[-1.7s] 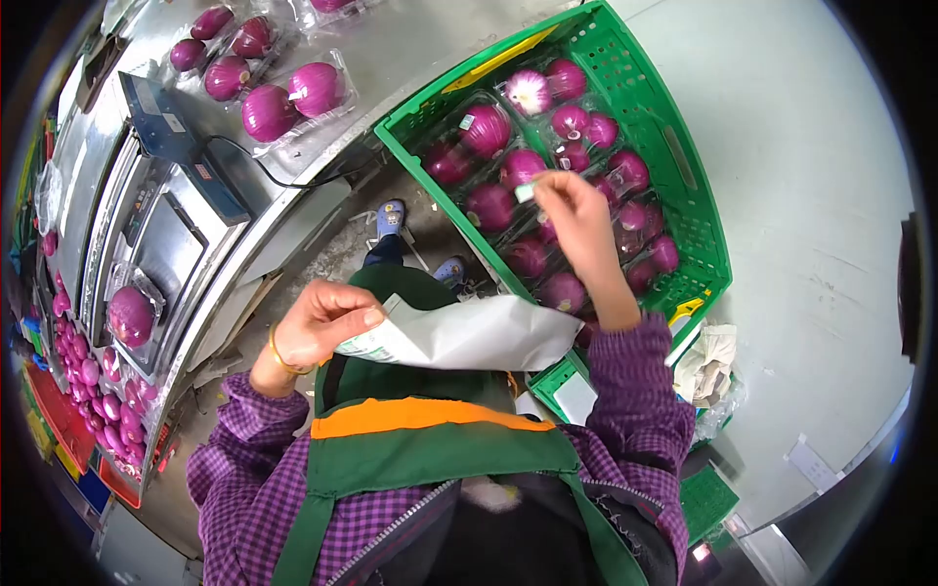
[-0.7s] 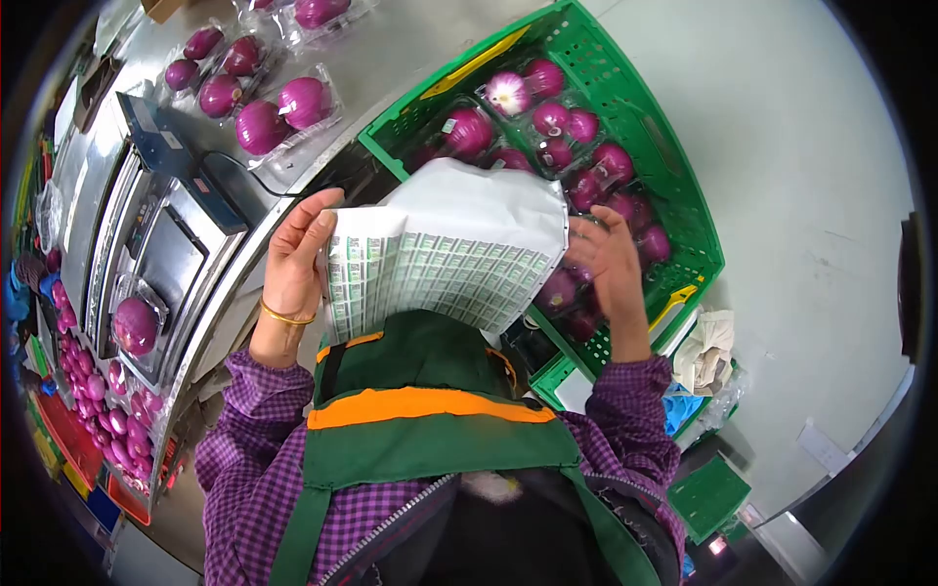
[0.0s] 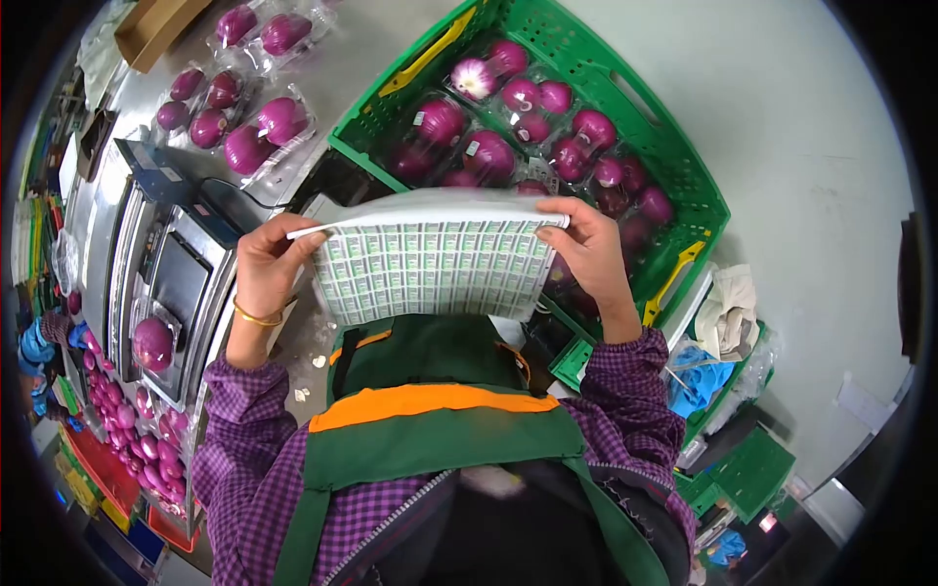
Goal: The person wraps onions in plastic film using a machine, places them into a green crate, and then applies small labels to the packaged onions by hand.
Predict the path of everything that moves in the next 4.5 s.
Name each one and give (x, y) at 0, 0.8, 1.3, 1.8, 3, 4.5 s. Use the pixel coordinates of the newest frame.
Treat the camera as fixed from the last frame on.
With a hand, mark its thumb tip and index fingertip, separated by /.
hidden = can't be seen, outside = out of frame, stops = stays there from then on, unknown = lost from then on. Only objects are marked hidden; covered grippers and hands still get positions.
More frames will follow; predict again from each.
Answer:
sheet of green and white labels: (434, 261) (422, 315) (417, 333) (417, 332) (440, 342) (460, 342)
small green and white label: hidden (522, 263) (535, 208) (521, 200) stops
left hand: (319, 241)/(317, 223) (317, 251)/(312, 249) (325, 269)/(322, 271) (325, 273)/(321, 273) (351, 269)/(348, 269) (372, 265)/(370, 264)
right hand: (543, 231)/(540, 203) (522, 271)/(523, 257) (541, 205)/(539, 202) (525, 197)/(531, 190) (573, 231)/(575, 227) (606, 263)/(608, 261)

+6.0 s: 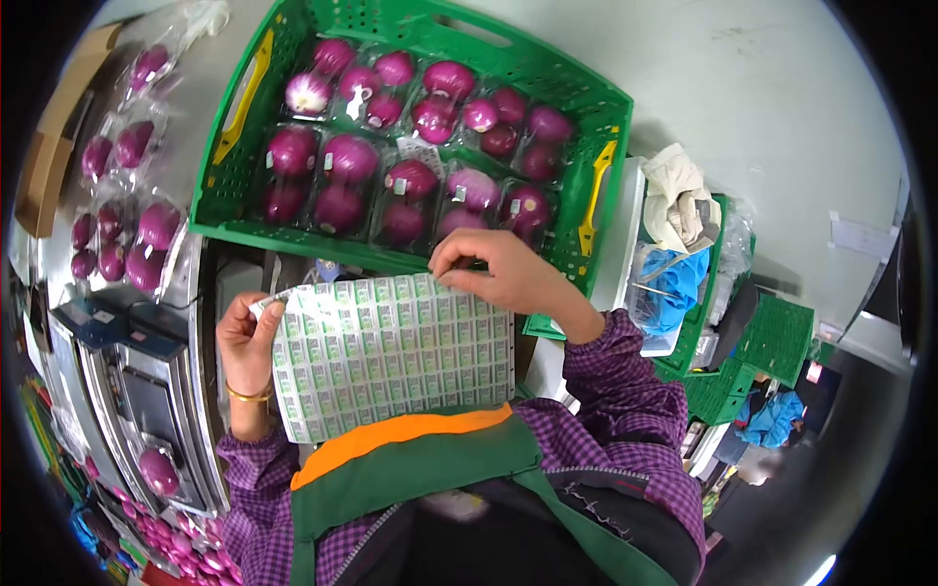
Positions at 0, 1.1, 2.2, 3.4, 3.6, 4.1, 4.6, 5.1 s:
sheet of green and white labels: (393, 352) (397, 332) (394, 317) (370, 302) (366, 305) (353, 303) (324, 293) (324, 276)
small green and white label: (438, 278) (547, 126) hidden (542, 124) stops
small green and white label: hidden hidden (505, 99) hidden hidden hidden (480, 88) (480, 88)
small green and white label: hidden hidden hidden (426, 96) (431, 79) (433, 78) (420, 76) (420, 76)
small green and white label: hidden hidden hidden hidden hidden hidden (295, 211) (365, 70)
left hand: (278, 307)/(273, 305) (277, 291)/(276, 291) (273, 285)/(271, 284) (257, 278)/(256, 279) (255, 285)/(252, 285) (244, 284)/(243, 284) (240, 273)/(237, 273) (224, 268)/(228, 273)
right hand: (452, 278)/(441, 265) (549, 123)/(556, 116) (509, 99)/(509, 99) (436, 99)/(437, 99) (435, 78)/(440, 76) (436, 81)/(439, 65) (331, 225)/(326, 212) (375, 68)/(376, 68)

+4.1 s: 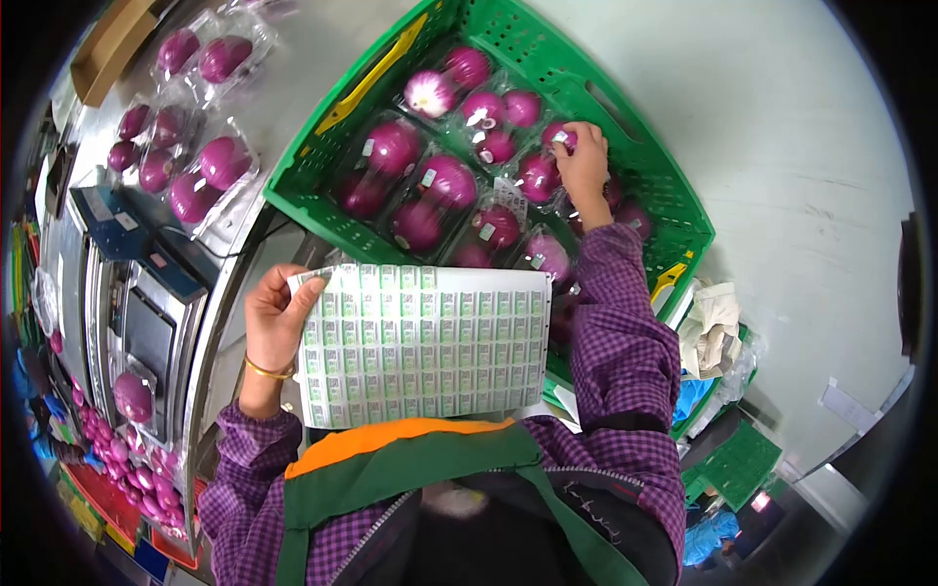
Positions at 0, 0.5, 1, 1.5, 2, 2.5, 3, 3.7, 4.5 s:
sheet of green and white labels: (425, 346) (409, 337) (405, 310) (394, 297) (364, 300) (351, 305) (320, 307) (238, 357) (156, 315)
small green and white label: hidden (428, 265) (509, 106) (504, 92) (475, 68) hidden hidden hidden hidden
small green and white label: hidden hidden hidden hidden (371, 231) (448, 59) (443, 58) hidden hidden
left hand: (317, 284)/(313, 282) (320, 276)/(315, 272) (298, 257)/(299, 260) (284, 259)/(293, 262) (283, 248)/(289, 259) (255, 263)/(265, 269) (236, 280)/(249, 277) (186, 318)/(201, 319) (129, 308)/(144, 304)
right hand: (561, 142)/(571, 128) (440, 274)/(438, 256) (517, 108)/(517, 107) (501, 92)/(507, 83) (378, 233)/(379, 221) (455, 53)/(458, 54) (447, 62)/(448, 49) (216, 297)/(208, 289) (221, 148)/(229, 136)

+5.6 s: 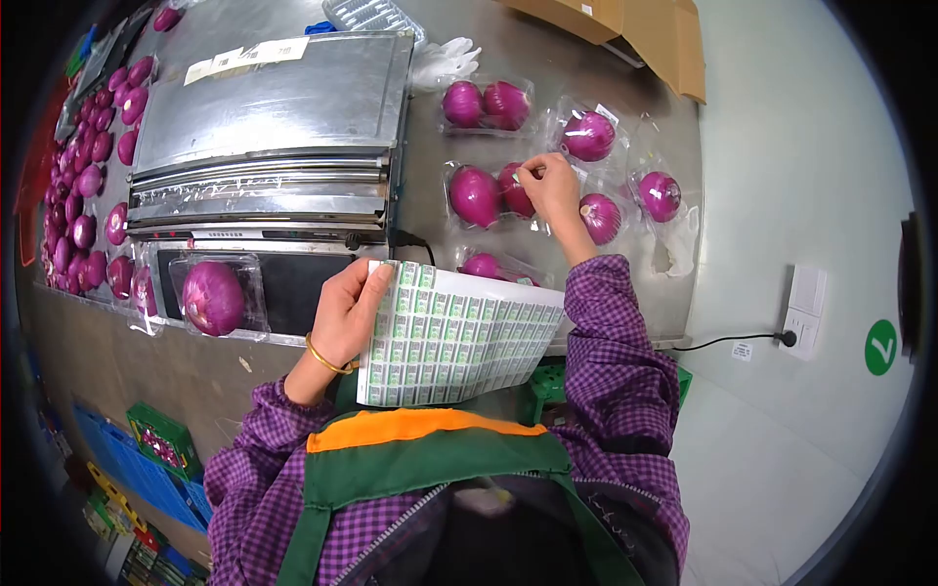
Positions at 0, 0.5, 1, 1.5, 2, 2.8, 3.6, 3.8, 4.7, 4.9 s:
sheet of green and white labels: (454, 337) (472, 317) (473, 296) (461, 284) (466, 287) (491, 307) (515, 313) (518, 306) (533, 309) (535, 315)
small green and white label: hidden hidden (509, 126) (496, 95) (497, 103) stops
small green and white label: hidden hidden hidden hidden hidden (449, 237) (622, 156) stops
left hand: (388, 271)/(390, 284) (413, 248)/(417, 258) (404, 226)/(407, 243) (396, 226)/(400, 242) (405, 226)/(405, 244) (433, 226)/(434, 249) (451, 231)/(450, 255) (460, 236)/(455, 258) (478, 248)/(472, 255) (482, 264)/(481, 232)
right hand: (523, 171)/(528, 170) (494, 225)/(488, 207) (517, 123)/(513, 125) (503, 89)/(506, 92) (498, 99)/(513, 95) (472, 235)/(478, 221) (624, 165)/(627, 162) (614, 180)/(613, 169) (635, 245)/(635, 242) (633, 246)/(637, 241)

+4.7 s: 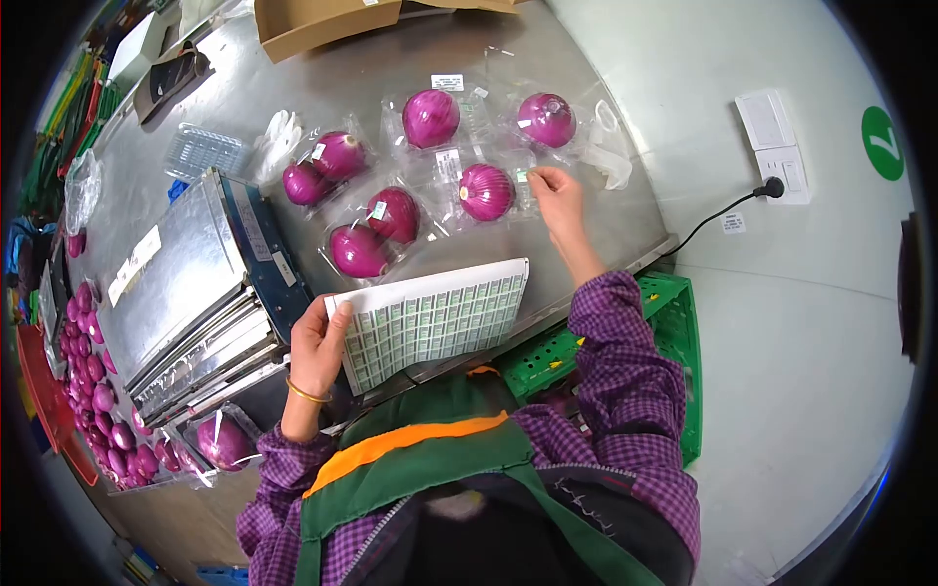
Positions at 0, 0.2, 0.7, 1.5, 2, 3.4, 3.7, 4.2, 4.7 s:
sheet of green and white labels: (432, 319) (437, 324) (434, 324) (439, 320) (433, 308) (416, 335) stops
small green and white label: hidden hidden hidden hidden hidden (421, 246) (434, 244) (491, 177) (505, 147)
left hand: (341, 304)/(350, 307) (356, 313)/(342, 286) (366, 329)/(353, 295) (344, 305)/(346, 304) (334, 306)/(335, 303) (345, 383)/(343, 377) (337, 380)/(335, 372) (334, 377)/(330, 370) (328, 377)/(325, 370)
right hand: (529, 178)/(528, 175) (530, 179)/(531, 172) (513, 267)/(513, 260) (519, 246)/(518, 236) (592, 126)/(593, 128) (434, 239)/(425, 230) (445, 238)/(426, 221) (495, 176)/(490, 173) (513, 144)/(512, 136)

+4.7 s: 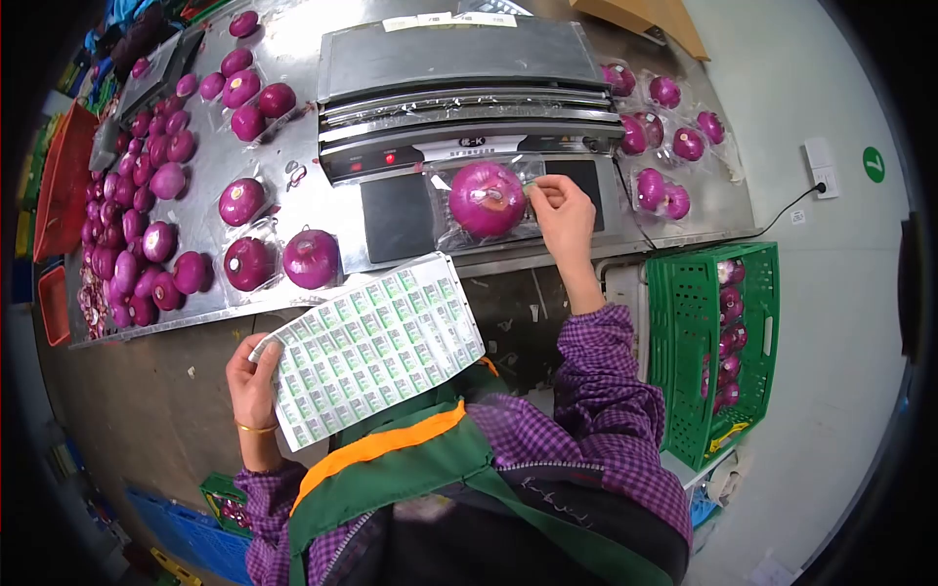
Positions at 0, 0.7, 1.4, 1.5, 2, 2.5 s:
sheet of green and white labels: (375, 349) (347, 378) (282, 372) (284, 372) (278, 368) (260, 371)
single red onion in clear tray: (311, 259) (311, 259) (311, 259) (311, 259) (329, 252) (327, 253)
small green and white label: hidden (413, 317) (384, 222) (381, 217) hidden hidden
left hand: (273, 346)/(275, 341) (268, 347)/(271, 343) (219, 346)/(222, 344) stops
right hand: (536, 188)/(538, 181) (423, 318)/(417, 308) (394, 214)/(397, 216) (386, 212)/(391, 208) (370, 230)/(361, 219) (289, 326)/(289, 311)

